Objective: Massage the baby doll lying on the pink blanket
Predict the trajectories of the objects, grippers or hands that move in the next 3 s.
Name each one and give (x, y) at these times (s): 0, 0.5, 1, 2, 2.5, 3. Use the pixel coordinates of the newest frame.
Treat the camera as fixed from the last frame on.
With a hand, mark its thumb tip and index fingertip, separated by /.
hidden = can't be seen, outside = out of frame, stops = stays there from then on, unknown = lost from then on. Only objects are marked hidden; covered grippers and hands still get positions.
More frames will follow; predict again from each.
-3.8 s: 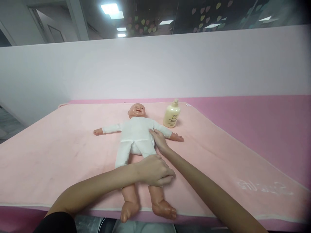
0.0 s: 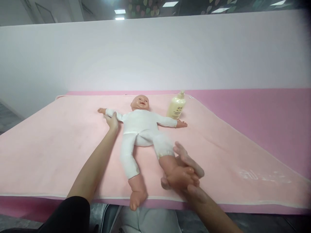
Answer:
left hand: (115, 113)/(103, 109) (126, 119)/(131, 109) (121, 115)/(118, 108) (124, 118)/(126, 109) (124, 117)/(126, 111) unknown
right hand: (164, 181)/(188, 188) (151, 145)/(158, 142) (160, 157)/(171, 150) (158, 140)/(167, 133) (165, 145)/(175, 131) (184, 161)/(194, 149)

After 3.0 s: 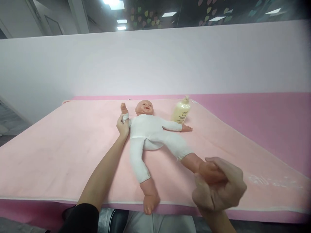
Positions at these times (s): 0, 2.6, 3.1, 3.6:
right hand: (196, 166)/(208, 153) (160, 127)/(159, 123) (186, 193)/(183, 192) (166, 127)/(159, 128)

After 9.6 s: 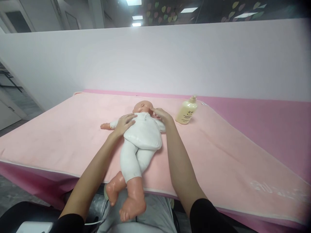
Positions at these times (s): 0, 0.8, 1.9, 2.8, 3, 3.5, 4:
left hand: (135, 120)/(138, 116) (132, 121)/(135, 117) (135, 121)/(138, 122) (142, 127)/(144, 126) (138, 120)/(140, 115) (140, 121)/(141, 121) (136, 113)/(138, 109)
right hand: (150, 107)/(152, 112) (153, 112)/(157, 104) (154, 138)/(154, 138) (151, 126)/(149, 127) (151, 125)/(149, 127) (150, 120)/(147, 121) (150, 121)/(146, 120)

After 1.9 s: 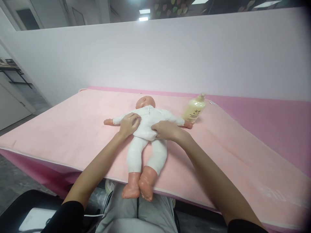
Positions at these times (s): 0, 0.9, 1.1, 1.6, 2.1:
left hand: (138, 119)/(142, 119) (145, 124)/(148, 124) (142, 118)/(144, 113) (143, 119)/(144, 118) (139, 111)/(142, 106)
right hand: (157, 136)/(157, 137) (154, 124)/(153, 125) (154, 123)/(153, 126) (153, 118)/(151, 119) (153, 119)/(150, 118)

